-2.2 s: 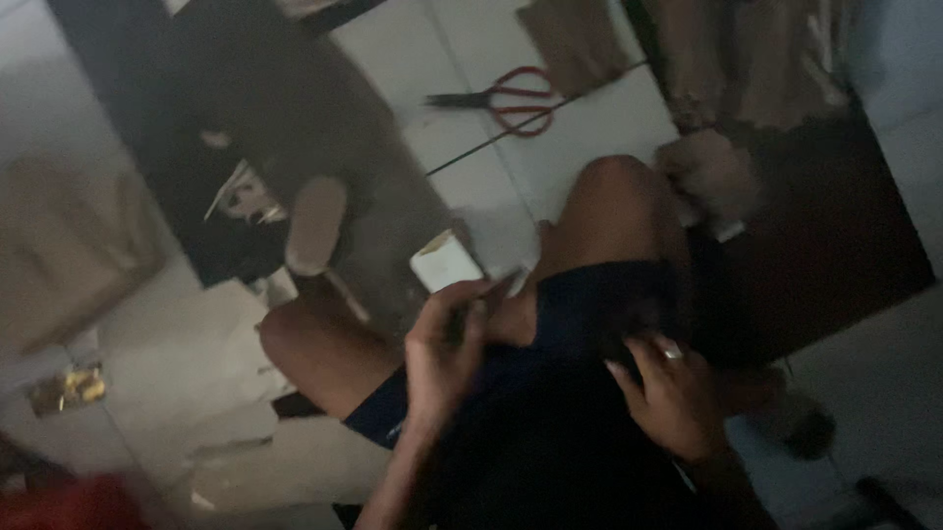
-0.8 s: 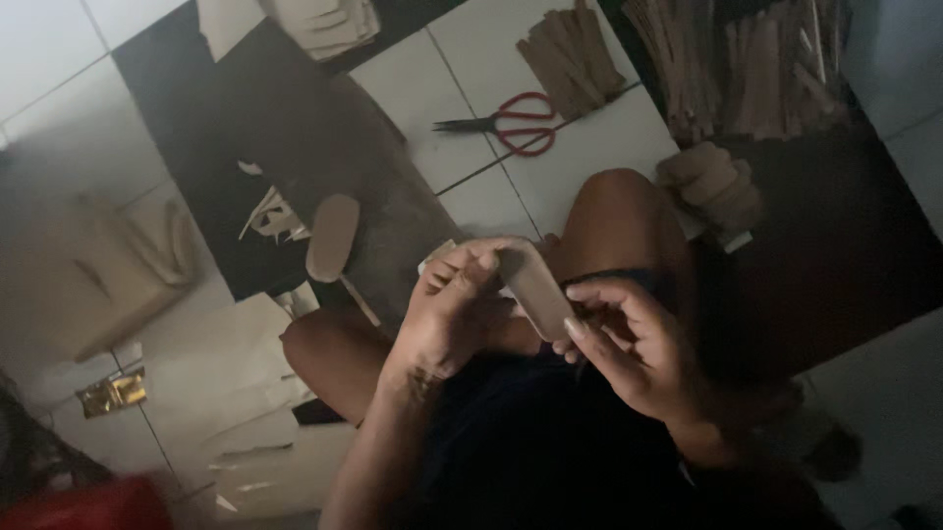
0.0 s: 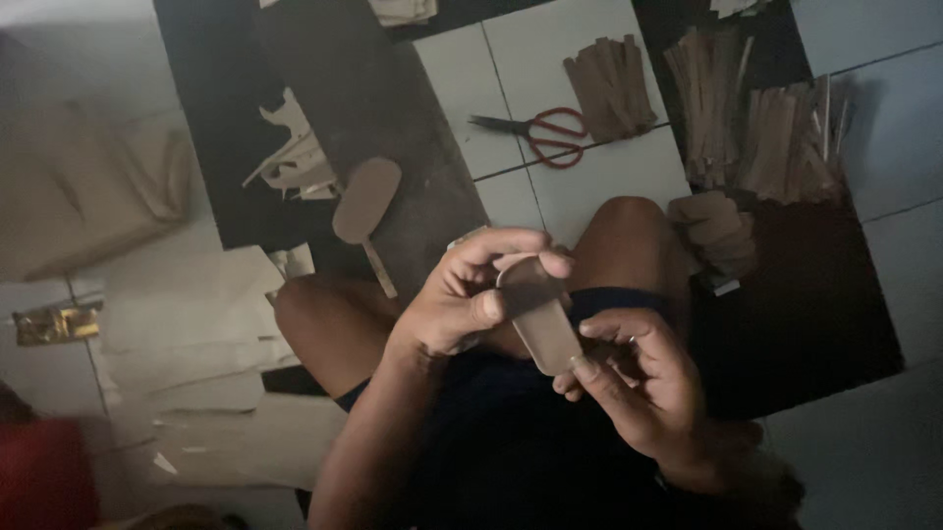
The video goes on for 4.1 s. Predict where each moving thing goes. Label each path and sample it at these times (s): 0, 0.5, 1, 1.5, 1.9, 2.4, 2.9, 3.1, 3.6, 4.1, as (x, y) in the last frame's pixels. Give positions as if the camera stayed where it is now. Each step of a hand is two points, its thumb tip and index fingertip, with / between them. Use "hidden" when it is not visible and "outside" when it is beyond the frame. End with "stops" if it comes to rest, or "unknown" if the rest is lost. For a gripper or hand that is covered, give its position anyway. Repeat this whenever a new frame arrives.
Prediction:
brown oval leather piece with folded edge: (539, 315) (519, 313) (738, 265) (767, 242) hidden hidden hidden hidden hidden hidden
brown oval leather piece with white backing: (367, 200) (367, 200) (367, 200) (384, 209) (406, 200) (468, 261) (473, 285) stops
left hand: (491, 302)/(530, 251) (469, 280)/(531, 232) (399, 210)/(391, 197) (410, 212)/(412, 193) (408, 227)/(397, 207) (463, 263)/(451, 223) (523, 258)/(511, 193) (554, 217)/(543, 140) (584, 177)/(569, 80) (561, 187)/(535, 85)
right hand: (583, 359)/(583, 327) (562, 367)/(568, 330) (727, 302)/(734, 293) (638, 343)/(660, 327) (632, 408)/(651, 412) (732, 350)/(742, 319) (878, 284)/(903, 243) (932, 231)/outside (932, 134)/outside (887, 165)/(898, 130)

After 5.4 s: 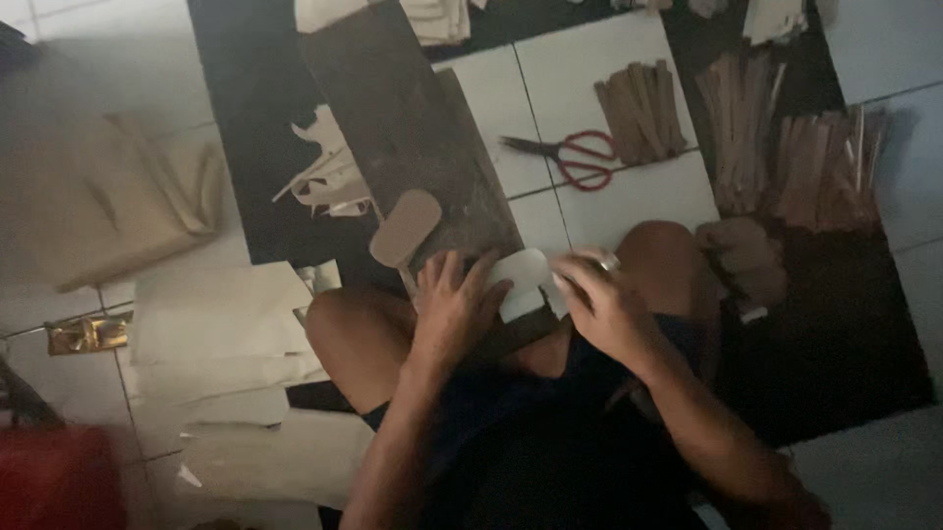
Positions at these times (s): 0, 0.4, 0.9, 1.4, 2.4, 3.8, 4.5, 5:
brown oval leather piece with white backing: (516, 274) (508, 270) (514, 271) (538, 268) (550, 255) (550, 288) stops
left hand: (503, 288)/(493, 256) (506, 296)/(502, 264) (508, 297)/(511, 273) (516, 290)/(524, 272) (525, 281)/(536, 261) (522, 277)/(522, 265) stops
right hand: (562, 284)/(559, 265) (536, 277)/(520, 254) (542, 268)/(524, 264) (552, 260)/(555, 241) (548, 244)/(542, 246) (552, 282)/(552, 277) (537, 274)/(542, 277) (542, 277)/(543, 278)

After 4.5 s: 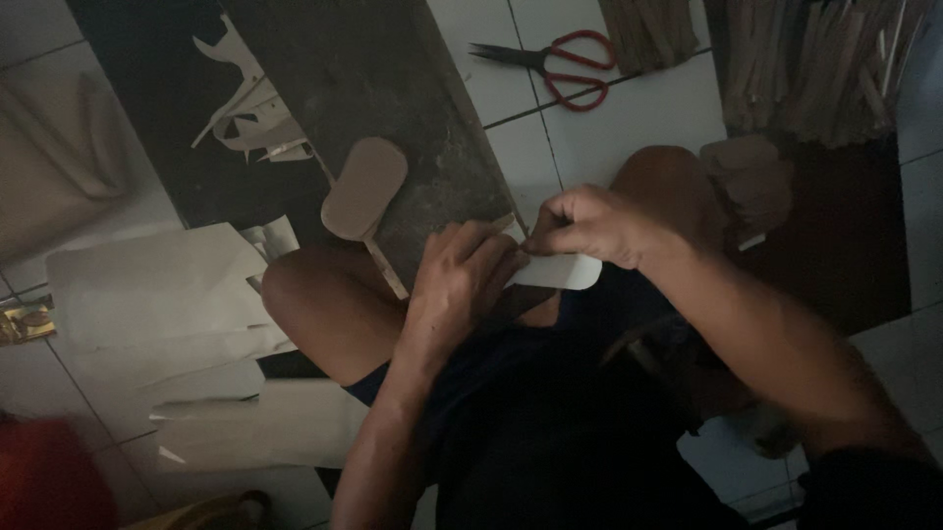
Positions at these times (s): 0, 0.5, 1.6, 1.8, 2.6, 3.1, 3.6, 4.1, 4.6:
brown oval leather piece with white backing: (548, 269) (551, 270) (549, 275) (548, 276) (545, 282) (541, 282) (539, 281) stops

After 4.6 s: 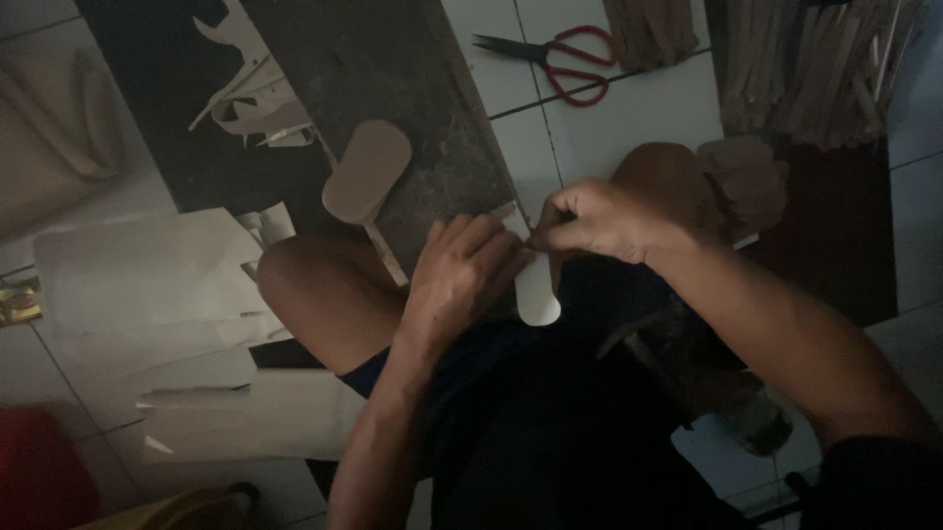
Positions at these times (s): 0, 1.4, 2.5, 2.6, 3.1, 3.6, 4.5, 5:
brown oval leather piece with white backing: (535, 280) (516, 274) (513, 276) (514, 273) (519, 262) (522, 257) stops
left hand: (521, 259)/(514, 245) (516, 249)/(511, 222) (516, 253)/(516, 237) (512, 254)/(517, 237) (514, 255)/(516, 238) (507, 262)/(515, 242) (501, 268)/(516, 251) (504, 267)/(518, 252)

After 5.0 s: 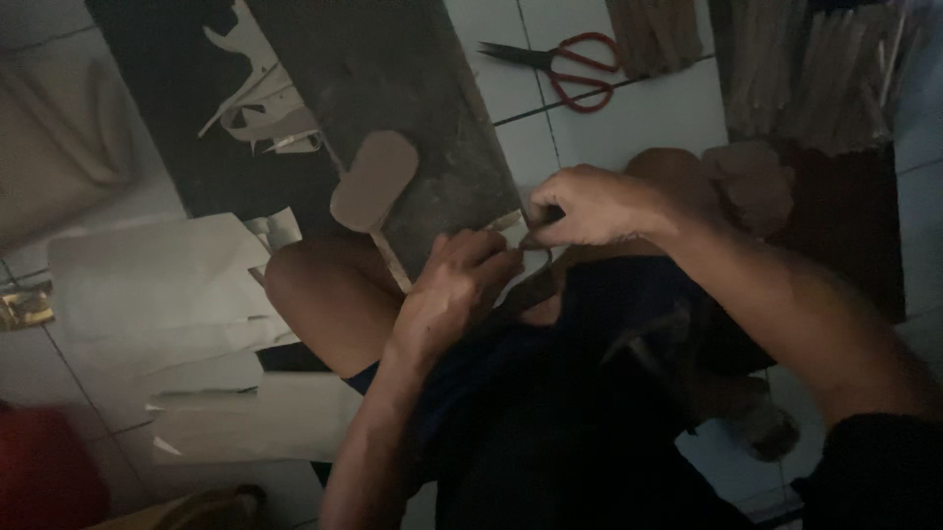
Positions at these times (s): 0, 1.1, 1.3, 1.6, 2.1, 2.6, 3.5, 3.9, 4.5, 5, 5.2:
brown oval leather piece with white backing: (526, 259) (526, 256) (529, 247) (530, 244) (513, 253) (514, 251) (508, 251) (502, 251) (509, 257) (535, 256) (527, 257)
dark metal hammer: (642, 353) hidden hidden hidden (648, 322) (569, 236) (571, 238) (565, 253) (617, 301) hidden hidden
left hand: (504, 272)/(519, 257) (510, 275)/(517, 253) (522, 276)/(518, 249) (503, 276)/(509, 255) (503, 292)/(502, 274) (504, 293)/(512, 274) (501, 292)/(507, 257) (511, 293)/(505, 254) (499, 296)/(512, 255) (522, 281)/(515, 252) (515, 262)/(512, 235)
right hand: (535, 244)/(550, 234) (528, 206)/(531, 214) (529, 196)/(533, 211) (569, 209)/(570, 193) (653, 346)/(660, 330) (559, 249)/(565, 229) (569, 244)/(569, 228) (556, 253)/(564, 245) (614, 298)/(634, 275) (563, 275)/(564, 245) (553, 245)/(542, 224)

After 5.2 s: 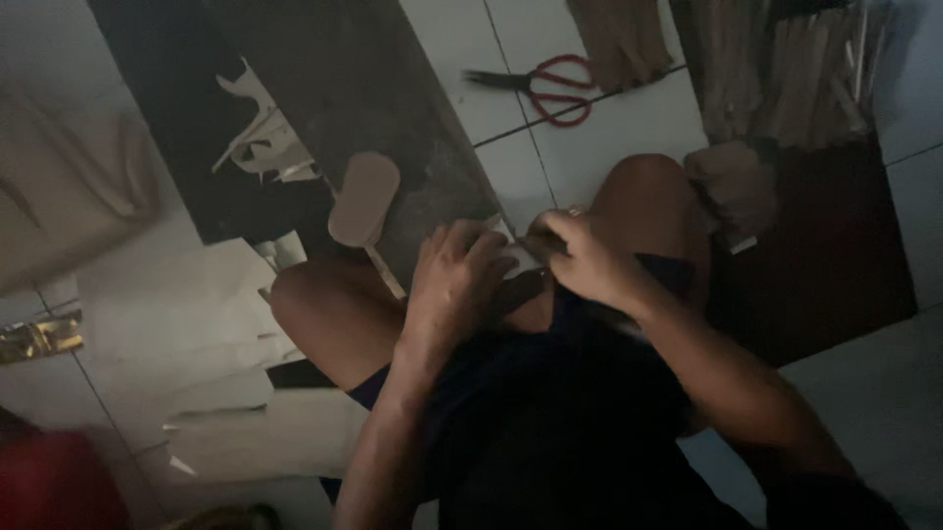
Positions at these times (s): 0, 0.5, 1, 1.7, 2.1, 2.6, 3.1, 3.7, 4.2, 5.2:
brown oval leather piece with white backing: (520, 259) (528, 261) (529, 262) (526, 263) (529, 264) (530, 264) (534, 269) (528, 274) (525, 277) (520, 284)
right hand: (544, 247)/(532, 229) (524, 247)/(523, 246) (528, 251)/(527, 247) (531, 251)/(533, 248) (523, 244)/(523, 243) (522, 242)/(528, 244) (524, 244)/(526, 246) (521, 248)/(522, 246) (525, 252)/(528, 248) (528, 252)/(532, 248)

